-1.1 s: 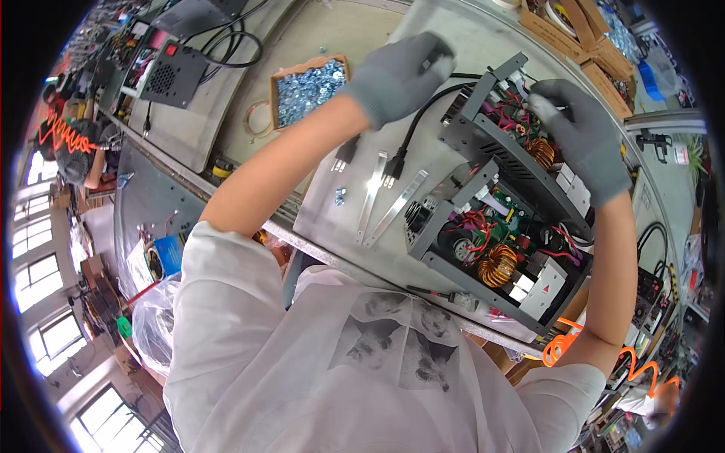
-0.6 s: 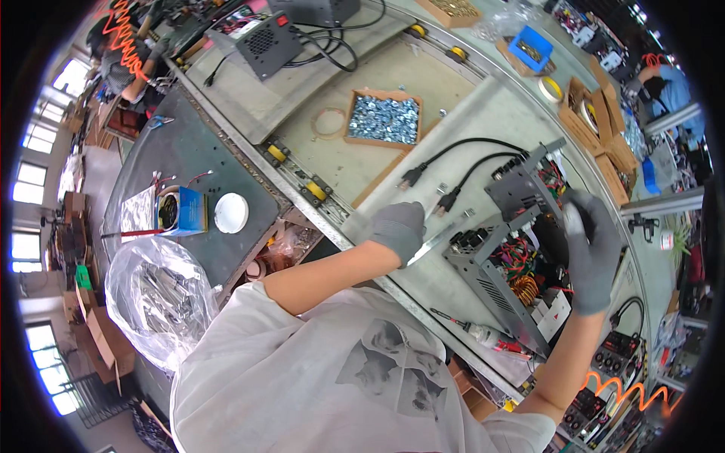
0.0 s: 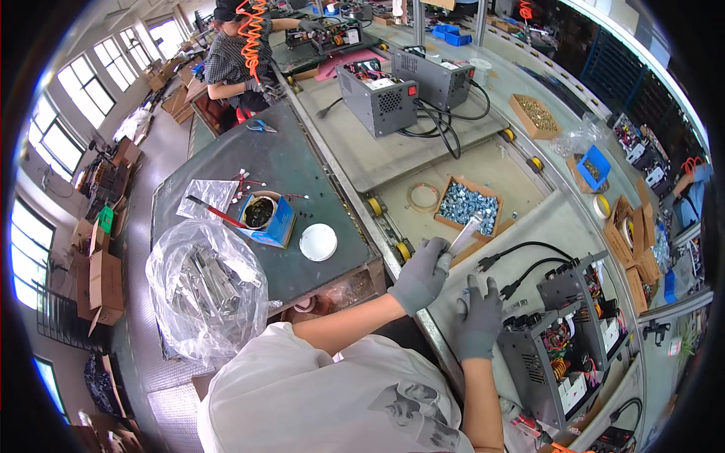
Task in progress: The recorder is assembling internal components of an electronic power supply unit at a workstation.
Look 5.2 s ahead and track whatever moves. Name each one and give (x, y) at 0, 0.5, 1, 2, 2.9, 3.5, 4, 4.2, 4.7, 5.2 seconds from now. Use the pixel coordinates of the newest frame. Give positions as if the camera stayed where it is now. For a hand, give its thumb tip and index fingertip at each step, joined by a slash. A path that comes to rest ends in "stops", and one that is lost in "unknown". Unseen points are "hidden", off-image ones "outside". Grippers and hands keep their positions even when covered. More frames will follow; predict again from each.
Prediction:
bent metal strip bracket: (463, 239) (451, 255) (456, 271) (479, 310) (535, 341) hidden hidden hidden hidden hidden
left hand: (446, 258)/(446, 252) (458, 276)/(451, 277) (469, 299)/(469, 295) (465, 329)/(468, 306) (514, 355)/(519, 304) (521, 358)/(525, 305) stops
right hand: (471, 302)/(477, 284) (474, 299)/(478, 294) (472, 309)/(477, 302) (500, 318)/(505, 311) (541, 335)/(542, 336) (522, 338)/(523, 336) (533, 340)/(528, 332) (533, 335)/(528, 331) (530, 341)/(528, 334) (530, 338)/(528, 339)

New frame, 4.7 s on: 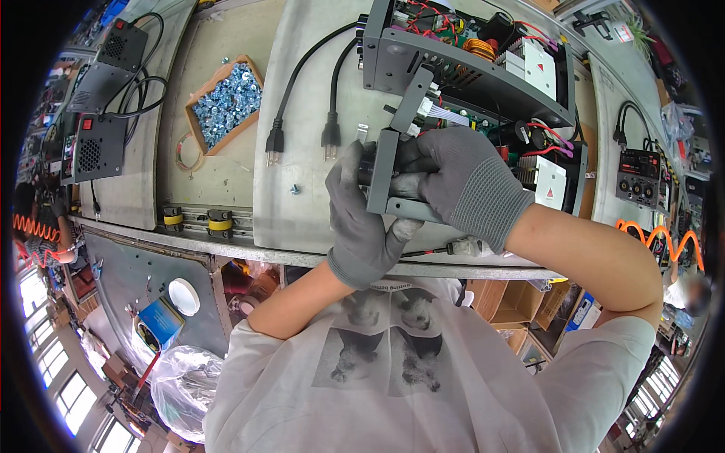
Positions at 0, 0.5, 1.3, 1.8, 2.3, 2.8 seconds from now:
bent metal strip bracket: hidden hidden (414, 174) (460, 195) stops
bent metal strip bracket: (361, 134) (361, 134) (358, 164) (313, 197) (244, 198) (263, 210)
left hand: (420, 221)/(352, 146) (422, 220)/(355, 150) (362, 204)/(345, 187) (307, 244)/(301, 228) (251, 238)/(254, 223) (296, 226)/(299, 223)
right hand: (416, 175)/(407, 165) (414, 171)/(419, 165) (437, 173)/(428, 163) (436, 277)/(429, 262) (304, 204)/(299, 191) (333, 234)/(314, 216)

